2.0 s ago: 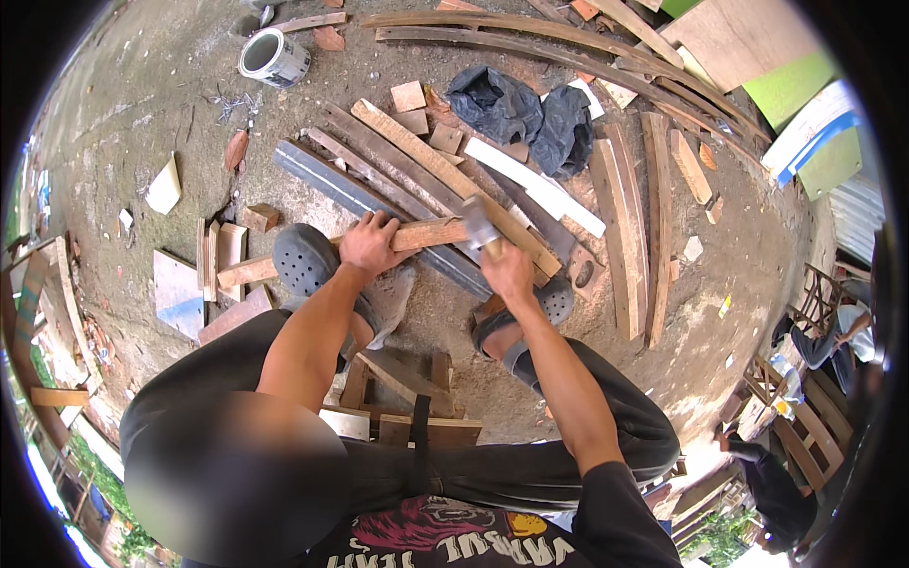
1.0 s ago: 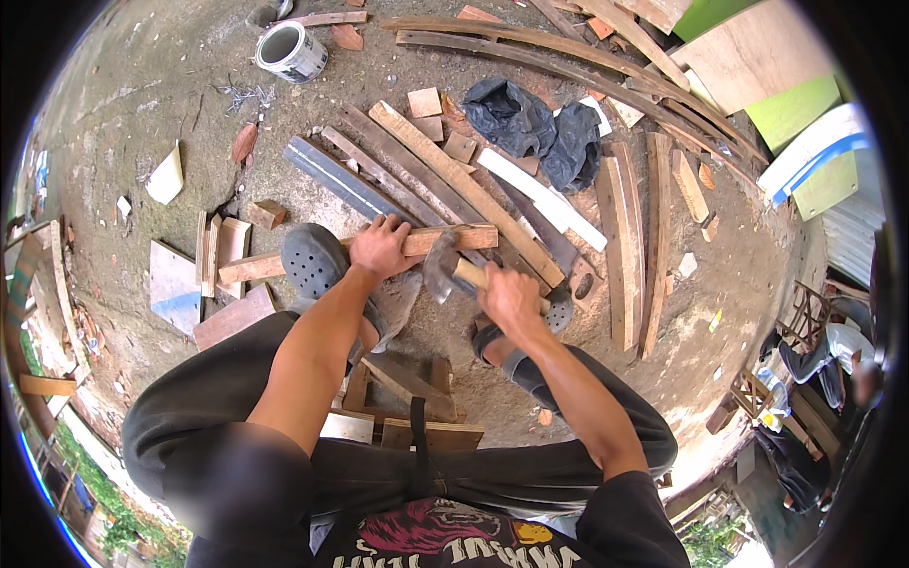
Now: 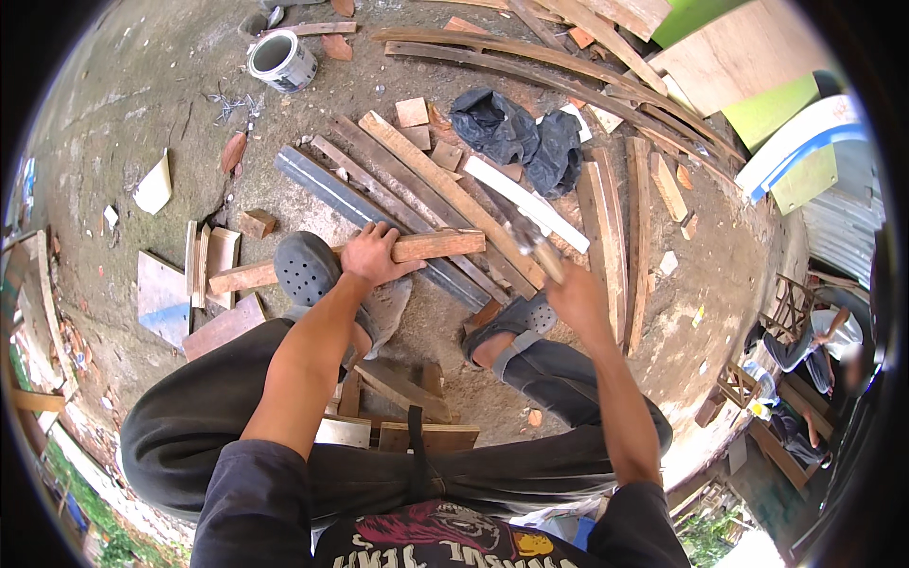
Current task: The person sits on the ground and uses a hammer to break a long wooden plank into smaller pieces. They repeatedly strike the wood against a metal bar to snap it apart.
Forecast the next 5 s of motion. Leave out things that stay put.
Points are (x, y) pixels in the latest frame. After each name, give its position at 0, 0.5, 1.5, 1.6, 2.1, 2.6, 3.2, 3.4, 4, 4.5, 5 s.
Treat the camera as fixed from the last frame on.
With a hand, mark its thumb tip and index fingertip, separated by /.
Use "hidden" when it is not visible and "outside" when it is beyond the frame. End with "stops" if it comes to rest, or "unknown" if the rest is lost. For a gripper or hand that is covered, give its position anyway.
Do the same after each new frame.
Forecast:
claw hammer with wooden handle: (544, 254) (574, 315) (575, 311) (576, 311) (568, 311) (561, 302) (580, 284) (584, 280) (585, 273) (583, 277) (532, 267)
long brown wooden plank: (348, 260) (352, 249) (352, 249) (352, 249) (345, 245) (338, 238) (343, 219) (345, 170) (298, 154) (299, 144) (360, 136)
left hand: (418, 260)/(396, 238) (452, 222)/(441, 219) (460, 217)/(436, 218) (469, 207)/(443, 208) (371, 213)/(362, 226) (355, 211)/(361, 226) (353, 202)/(356, 208) (346, 149)/(354, 154) (365, 182)/(298, 175) (302, 156)/(298, 134) (356, 57)/(320, 42)
right hand: (550, 279)/(560, 278) (578, 339)/(590, 338) (580, 338)/(593, 334) (580, 336)/(593, 333) (573, 336)/(587, 333) (565, 329)/(582, 323) (578, 311)/(595, 309) (580, 304)/(599, 306) (583, 299)/(600, 295) (582, 300)/(597, 295) (524, 296)/(537, 292)

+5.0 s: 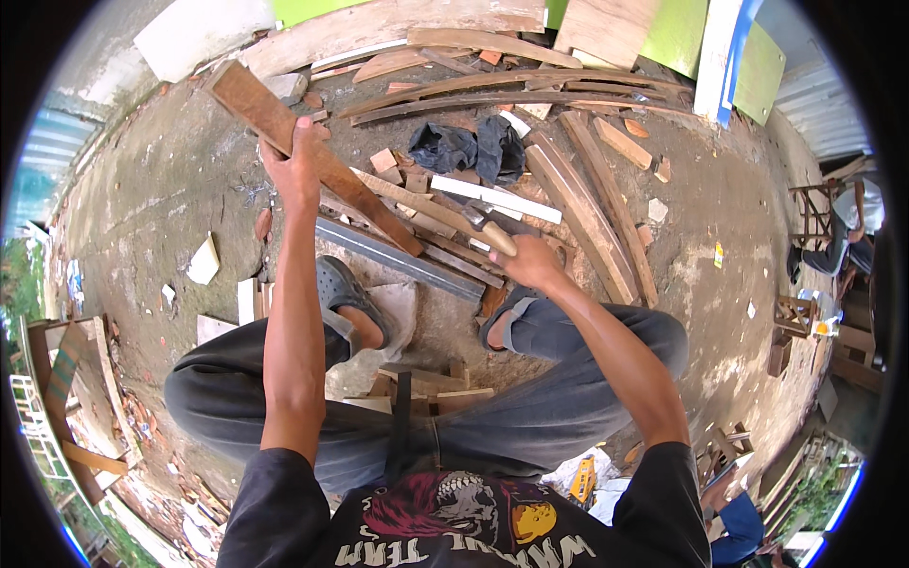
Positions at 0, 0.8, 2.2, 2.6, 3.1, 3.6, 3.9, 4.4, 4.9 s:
claw hammer with wooden handle: (494, 234) (434, 219) (422, 236) (427, 235) (432, 174) (435, 206) (435, 190) (475, 228) (560, 235)
long brown wooden plank: (321, 162) (305, 148) (298, 194) (290, 179) (277, 185) (290, 213) (290, 214) (281, 220) (288, 229)
left hand: (303, 121)/(289, 121) (305, 112)/(291, 109) (342, 207)/(324, 173) (349, 195)/(335, 166) (328, 198)/(315, 169) (351, 234)/(334, 194) (337, 232)/(327, 195) (257, 188)/(232, 202) (235, 205)/(227, 218)
right hand: (494, 259)/(510, 256) (424, 233)/(433, 237) (434, 259)/(441, 264) (433, 253)/(441, 260) (428, 199)/(439, 201) (440, 230)/(445, 230) (431, 215)/(439, 217) (480, 248)/(485, 258) (551, 258)/(567, 270)

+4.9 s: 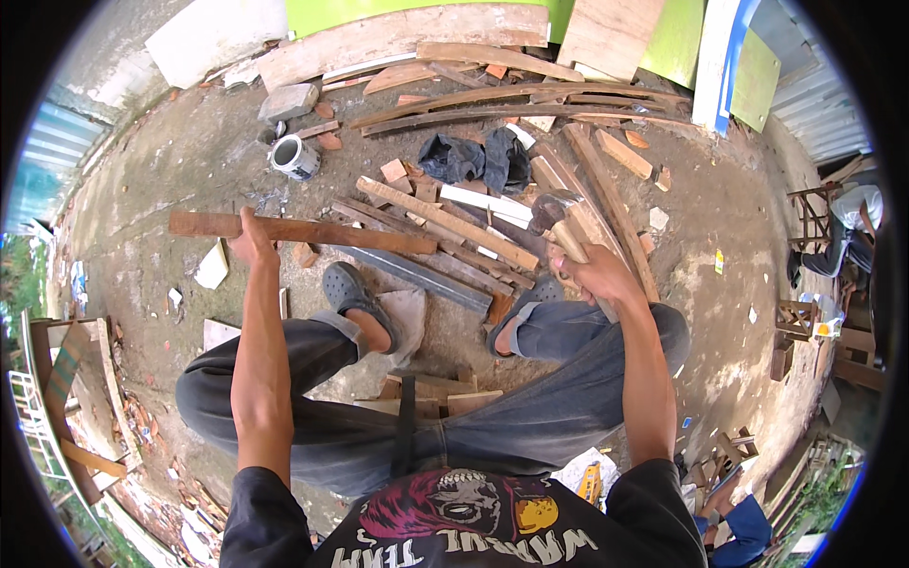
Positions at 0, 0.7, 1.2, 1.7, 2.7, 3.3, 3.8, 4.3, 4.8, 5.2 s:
claw hammer with wooden handle: (565, 237) (543, 240) (544, 247) (537, 249) (537, 240) (558, 260) (556, 268) (556, 271) (549, 264) (515, 224)
long brown wooden plank: (301, 231) (309, 218) (306, 250) (312, 315) (350, 259) (359, 241) (385, 247) stops
left hand: (248, 207)/(239, 220) (241, 202)/(254, 187) (159, 234)/(186, 223) (240, 318)/(223, 320) (296, 291)/(277, 276) (341, 261)/(330, 243) (391, 264)/(384, 233) (412, 258)/(412, 226) (419, 249)/(403, 228) (426, 247)/(400, 234)
right hand: (558, 259)/(573, 271) (546, 263)/(563, 259) (551, 273)/(566, 268) (543, 275)/(557, 267) (539, 265)/(556, 260) (555, 280)/(573, 265) (556, 289)/(573, 287) (555, 291)/(572, 290) (541, 279)/(556, 282) (500, 229)/(510, 238)

